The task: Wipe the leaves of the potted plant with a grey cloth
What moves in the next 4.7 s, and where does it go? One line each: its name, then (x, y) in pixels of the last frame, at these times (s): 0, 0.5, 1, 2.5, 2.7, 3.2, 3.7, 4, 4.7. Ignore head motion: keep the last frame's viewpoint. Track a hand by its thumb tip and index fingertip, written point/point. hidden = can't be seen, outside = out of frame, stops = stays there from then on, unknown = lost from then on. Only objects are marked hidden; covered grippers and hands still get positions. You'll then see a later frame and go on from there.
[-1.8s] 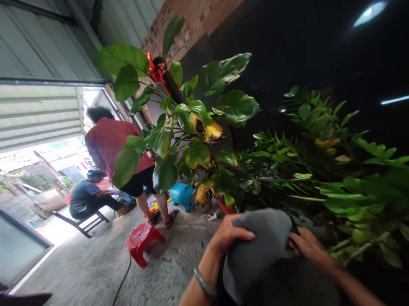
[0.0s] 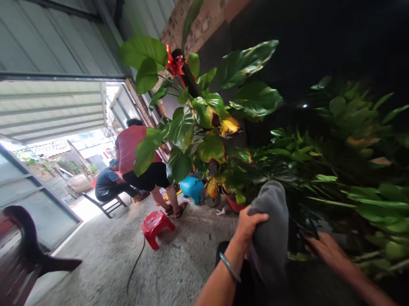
grey cloth: (270, 231) (269, 246) (268, 245) (250, 218) (266, 239) (267, 229) (271, 217) (259, 217) (268, 222)
left hand: (271, 223)/(268, 216) (271, 231)/(269, 223) (270, 233)/(268, 226) (250, 207)/(249, 201) (266, 220)/(263, 216) (267, 214)/(263, 208) (271, 213)/(269, 204) (250, 211)/(252, 200) (269, 215)/(267, 206)

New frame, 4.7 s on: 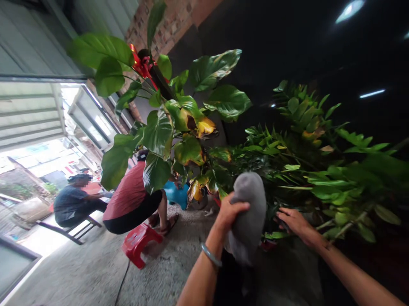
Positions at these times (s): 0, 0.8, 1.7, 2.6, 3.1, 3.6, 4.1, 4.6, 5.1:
grey cloth: (249, 216) (241, 221) (256, 248) (233, 203) (244, 195) (227, 197) (230, 201) (232, 203) (231, 194)
left hand: (249, 210)/(247, 201) (238, 217)/(240, 205) (258, 247)/(258, 233) (228, 191)/(225, 189) (244, 185)/(241, 177) (223, 188)/(221, 181) (227, 189)/(224, 183) (233, 196)/(230, 190) (232, 188)/(228, 181)

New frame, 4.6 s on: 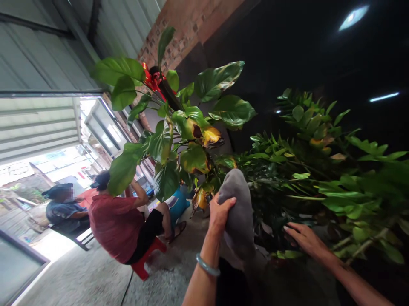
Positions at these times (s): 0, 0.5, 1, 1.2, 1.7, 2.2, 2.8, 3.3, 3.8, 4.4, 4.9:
grey cloth: (238, 212) (237, 203) (260, 200) (265, 218) (247, 219) (239, 231) (267, 260) (274, 246) (267, 239) (267, 281) (261, 268)
left hand: (240, 206)/(236, 199) (238, 197)/(234, 190) (256, 200)/(255, 185) (268, 213)/(267, 199) (250, 219)/(249, 209) (245, 221)/(240, 205) (273, 253)/(271, 242) (272, 249)/(277, 232) (270, 244)/(274, 226) (260, 266)/(264, 251) (263, 260)/(263, 249)

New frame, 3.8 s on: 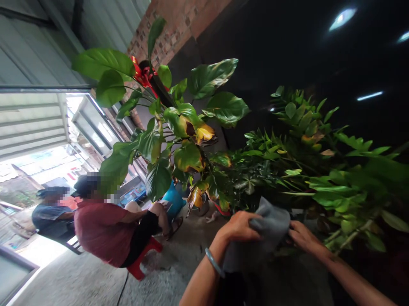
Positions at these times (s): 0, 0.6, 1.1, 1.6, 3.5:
grey cloth: (261, 235) (261, 276) (255, 264) (261, 256) (249, 208)
left hand: (264, 239)/(267, 222) (254, 262)/(258, 247) (257, 256)/(257, 244) (263, 253)/(262, 245) (246, 203)/(244, 190)
right hand: (280, 230)/(284, 237) (276, 225)/(281, 233) (278, 224)/(281, 232) (278, 224)/(281, 231) (273, 224)/(279, 234)

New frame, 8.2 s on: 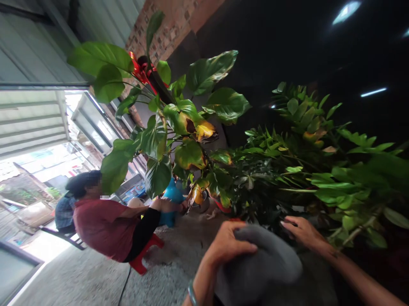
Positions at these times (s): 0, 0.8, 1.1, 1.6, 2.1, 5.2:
grey cloth: hidden (250, 241) (270, 240) (277, 242) (275, 219) (251, 224)
right hand: (280, 223)/(284, 231) (284, 217)/(281, 219) (264, 247)/(257, 240) (270, 249)/(271, 243) (272, 203)/(268, 206) (242, 213)/(244, 215)

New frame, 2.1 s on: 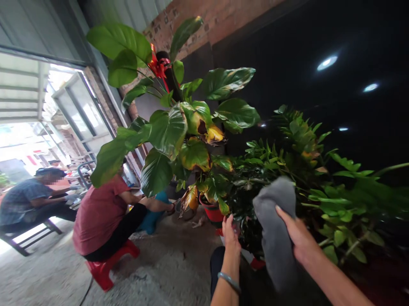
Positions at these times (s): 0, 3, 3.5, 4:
grey cloth: (277, 229) (254, 232) (255, 219) (270, 216)
left hand: (231, 215)/(229, 215) (240, 222)/(237, 218) (241, 220)/(241, 222) (241, 221)/(238, 217)
right hand: (275, 212)/(269, 216) (247, 220)/(247, 223) (252, 208)/(252, 214) (268, 207)/(269, 210)

